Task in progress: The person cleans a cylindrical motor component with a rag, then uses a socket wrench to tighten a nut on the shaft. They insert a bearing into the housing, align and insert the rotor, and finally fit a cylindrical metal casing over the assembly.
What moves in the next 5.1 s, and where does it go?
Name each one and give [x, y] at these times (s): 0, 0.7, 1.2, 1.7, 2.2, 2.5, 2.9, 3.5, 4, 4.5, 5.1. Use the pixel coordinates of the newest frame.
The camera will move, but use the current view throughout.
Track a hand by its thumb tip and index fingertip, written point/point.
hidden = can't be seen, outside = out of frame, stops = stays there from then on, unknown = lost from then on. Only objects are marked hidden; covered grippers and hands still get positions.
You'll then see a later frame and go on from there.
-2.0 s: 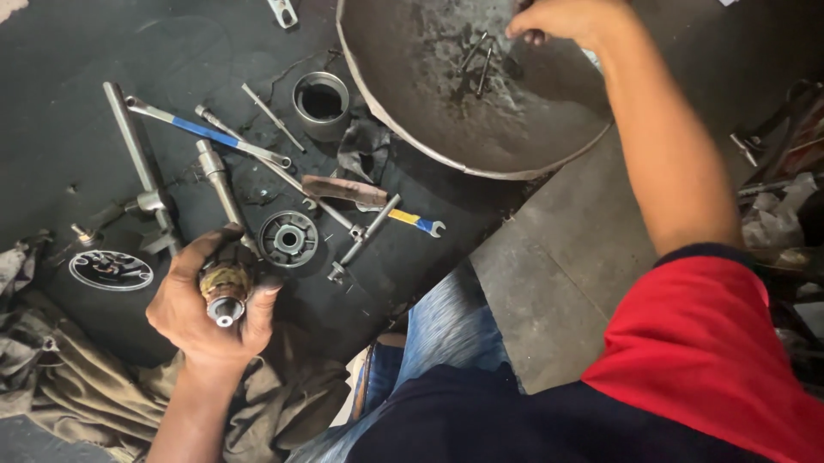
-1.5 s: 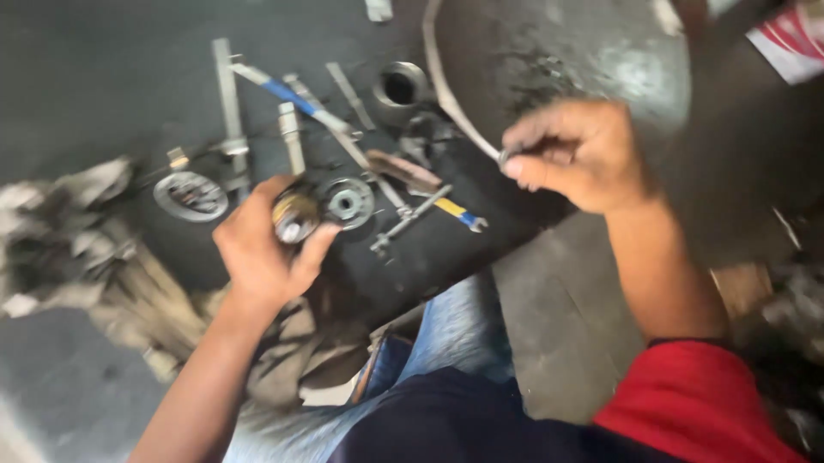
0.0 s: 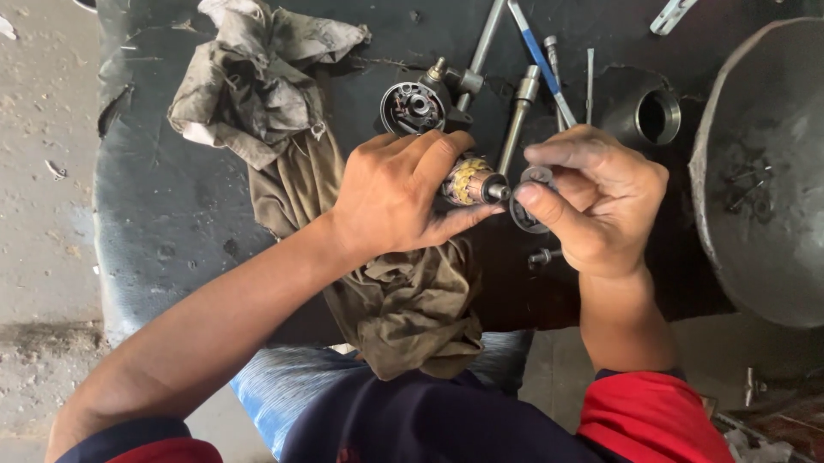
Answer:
small metal washers: [537, 177] [532, 150] [524, 148] [504, 180] [496, 185] [498, 190] [502, 196] [502, 200] [505, 196] [507, 192] [494, 194]
right hand: [526, 187]/[537, 156] [559, 131]/[525, 139] [534, 149]/[534, 120] [510, 189]/[520, 180] [488, 208]/[497, 210] [525, 210]/[546, 206] [500, 227]/[521, 186] [488, 228]/[512, 182] [522, 214]/[542, 178] [507, 203]/[530, 166] [502, 208]/[534, 170]

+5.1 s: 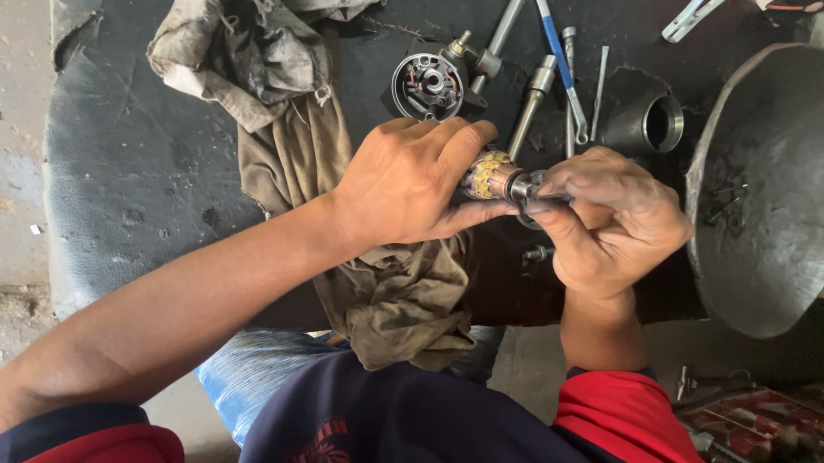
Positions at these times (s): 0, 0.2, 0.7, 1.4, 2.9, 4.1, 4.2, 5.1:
motor rotor with copper windings: [483, 175] [482, 174] [484, 177] [481, 170] [639, 120] [625, 112] [623, 112] [634, 101]
round motor end housing with brushes: [429, 85] [429, 85] [429, 85] [429, 85] [429, 85] [436, 62] [434, 64] [463, 75]
small metal washers: [524, 189] [521, 187] [520, 191] [515, 158] [706, 75] [688, 59] [686, 59] hidden
left hand: [509, 210]/[480, 128] [508, 210]/[480, 127] [509, 211]/[482, 131] [514, 221]/[492, 144] [449, 110]/outside [426, 71]/[435, 7] [419, 75]/[432, 5] [445, 130]/[498, 19]
right hand: [531, 206]/[571, 169] [527, 215]/[560, 166] [510, 217]/[537, 171] [512, 220]/[545, 128] [691, 138]/[599, 138] [677, 117]/[585, 128] [673, 117]/[588, 128] [579, 111]/[580, 108]

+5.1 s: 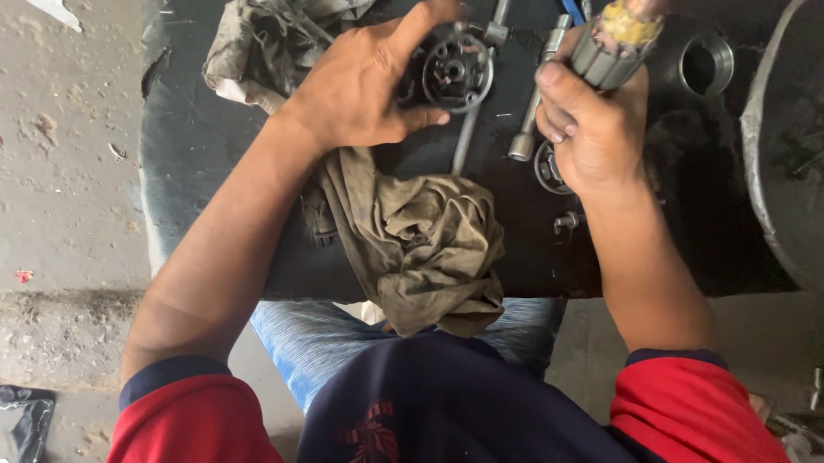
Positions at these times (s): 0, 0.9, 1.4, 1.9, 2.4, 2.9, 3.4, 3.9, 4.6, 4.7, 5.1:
motor rotor with copper windings: [608, 51] [553, 70] [503, 92] [505, 90] [503, 91] [496, 94] [502, 91] [478, 90] [503, 71] [523, 67] [529, 67]
round motor end housing with brushes: [456, 71] [448, 57] [448, 50] [450, 56] [446, 60] [439, 57] [436, 58] [436, 52] [422, 51] [434, 53] [420, 51]
left hand: [435, 123]/[449, 12] [432, 104]/[444, 52] [419, 81]/[446, 56] [423, 88]/[448, 69] [419, 94]/[446, 78] [415, 93]/[448, 81] [455, 104]/[423, 49] [436, 97]/[438, 47] [439, 88]/[438, 31] [434, 84]/[441, 35] [429, 96]/[425, 44]
right hand: [550, 75]/[557, 73] [518, 93]/[561, 60] [477, 116]/[531, 70] [474, 119]/[533, 72] [469, 118]/[530, 75] [472, 129]/[522, 75] [476, 116]/[531, 78] [449, 129]/[498, 74] [483, 100]/[528, 58] [503, 96]/[541, 57] [508, 90]/[547, 55]

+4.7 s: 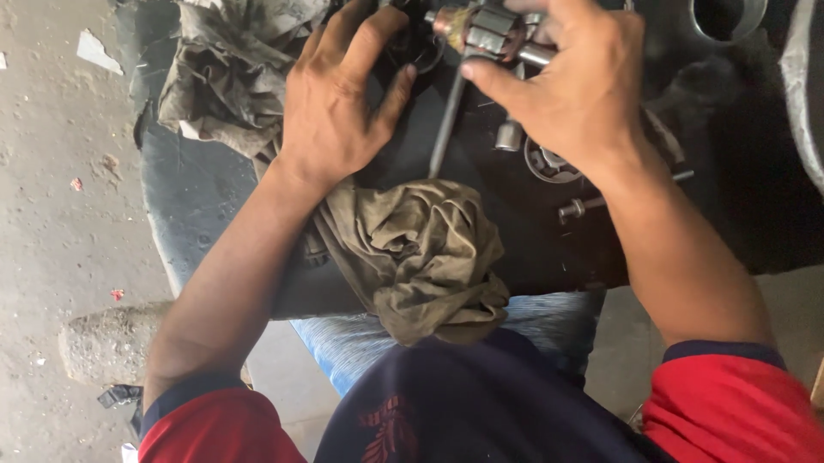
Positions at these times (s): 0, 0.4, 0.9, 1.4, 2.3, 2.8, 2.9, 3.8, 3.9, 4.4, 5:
motor rotor with copper windings: [491, 33] [490, 35] [481, 41] [469, 61] [459, 62] [455, 62] [451, 67] [380, 89] [371, 94] [379, 93] [458, 133]
round motor end housing with brushes: [409, 36] [398, 37] [391, 44] [391, 45] [390, 41] [391, 39] [392, 41] [394, 37] [393, 37] [394, 35] [385, 45]
left hand: [402, 76]/[389, 24] [401, 89]/[382, 36] [399, 92]/[380, 44] [396, 98]/[383, 55] [382, 90]/[379, 62] [392, 92]/[381, 60] [392, 96]/[382, 62] [373, 99]/[375, 72] [375, 100]/[375, 74] [377, 95]/[376, 71] [390, 100]/[370, 72]
right hand: [476, 72]/[508, 17] [473, 67]/[505, 16] [460, 77]/[504, 16] [450, 88]/[492, 34] [441, 94]/[479, 35] [438, 103]/[469, 39] [437, 104]/[464, 42] [416, 113]/[422, 72] [411, 111]/[417, 69] [429, 104]/[440, 81] [507, 104]/[496, 87]

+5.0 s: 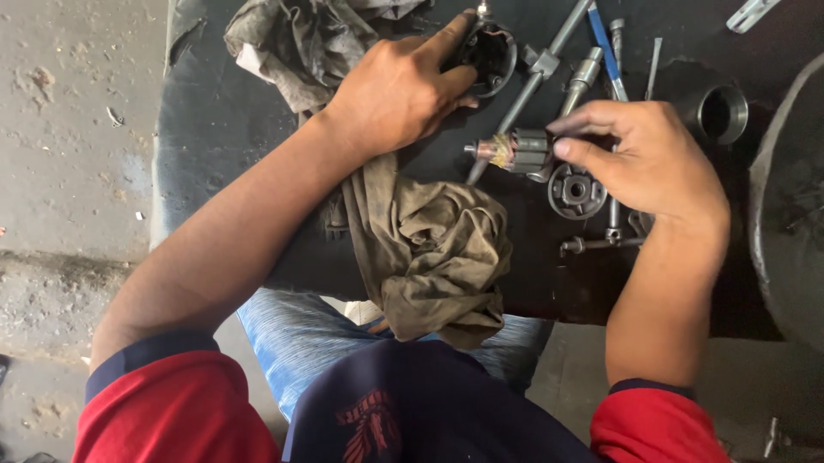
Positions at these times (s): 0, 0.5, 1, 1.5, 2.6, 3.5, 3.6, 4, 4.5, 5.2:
motor rotor with copper windings: [528, 150] [522, 159] [522, 159] [522, 159] [531, 154] [532, 89] [525, 90] [514, 90] [513, 84] [499, 74]
left hand: [467, 104]/[460, 74] [469, 99]/[454, 73] [471, 94]/[454, 77] [474, 101]/[451, 81] [454, 97]/[462, 79] [462, 99]/[476, 78] [462, 97]/[472, 79] [459, 93]/[465, 82] [452, 96]/[455, 81] [448, 99]/[448, 87]
right hand: [561, 144]/[554, 128] [516, 41]/[515, 32] [497, 52]/[507, 56] [495, 42]/[522, 17] [525, 191]/[524, 132] [513, 119]/[557, 71] [505, 123]/[549, 77] [502, 130]/[526, 73] [496, 112]/[538, 58] [492, 106]/[498, 60]

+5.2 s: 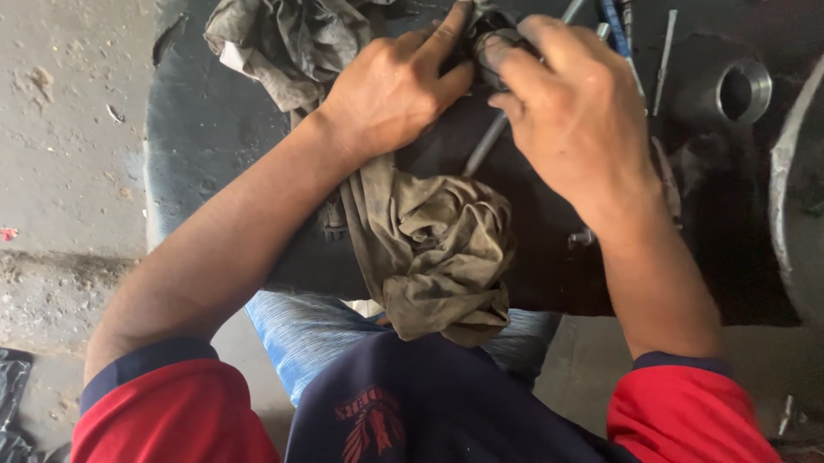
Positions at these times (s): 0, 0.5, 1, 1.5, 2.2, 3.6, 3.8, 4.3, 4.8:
motor rotor with copper windings: [496, 57] [499, 50] [494, 68] [497, 25] [493, 61] [459, 79] [452, 55] stops
round motor end housing with brushes: [484, 39] [468, 35] [464, 57] [449, 7] [460, 28] [414, 48] [403, 34] stops
left hand: [445, 82]/[444, 69] [457, 87]/outside [465, 110]/outside [460, 69]/outside [433, 43]/outside outside/[438, 21] outside/[436, 1] outside/[430, 7] outside
right hand: [491, 91]/[495, 40] [487, 84]/[517, 32] [491, 99]/[511, 44] [538, 77]/[566, 45] [530, 115]/[522, 115] [512, 104]/[532, 132] [506, 87]/[522, 66] [533, 60]/[521, 93] [536, 53]/[520, 101]

